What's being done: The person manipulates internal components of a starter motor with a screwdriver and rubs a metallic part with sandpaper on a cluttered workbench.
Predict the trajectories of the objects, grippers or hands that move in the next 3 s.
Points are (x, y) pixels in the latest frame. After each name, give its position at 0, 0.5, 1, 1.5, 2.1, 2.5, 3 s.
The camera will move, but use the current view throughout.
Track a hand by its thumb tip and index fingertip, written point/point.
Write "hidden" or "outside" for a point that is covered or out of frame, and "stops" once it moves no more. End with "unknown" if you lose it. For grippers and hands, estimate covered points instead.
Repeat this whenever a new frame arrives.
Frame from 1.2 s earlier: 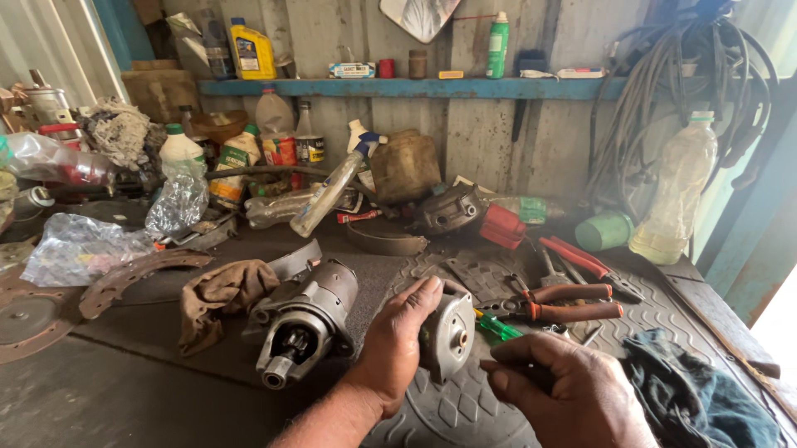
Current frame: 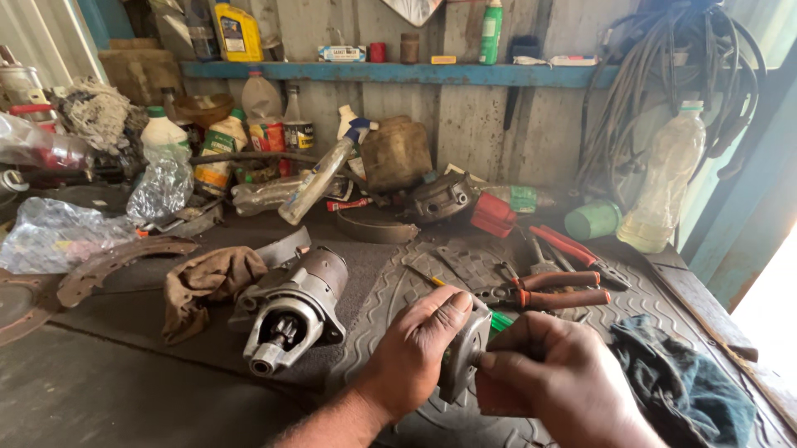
small piece of reddish sandpaper: (501, 392) (492, 370) (500, 360) (506, 351) (509, 356) (512, 359) (515, 364)
left hand: (457, 298)/(474, 318) (447, 289)/(472, 318) (441, 288)/(466, 308) (469, 303)/(481, 321) (453, 295)/(472, 321) (450, 295)/(475, 320) (454, 300)/(472, 320)
right hand: (489, 362)/(498, 358) (469, 386)/(476, 349) (481, 371)/(476, 347) (503, 352)/(495, 338) (477, 390)/(482, 352) (490, 378)/(482, 356) (486, 368)/(485, 362)

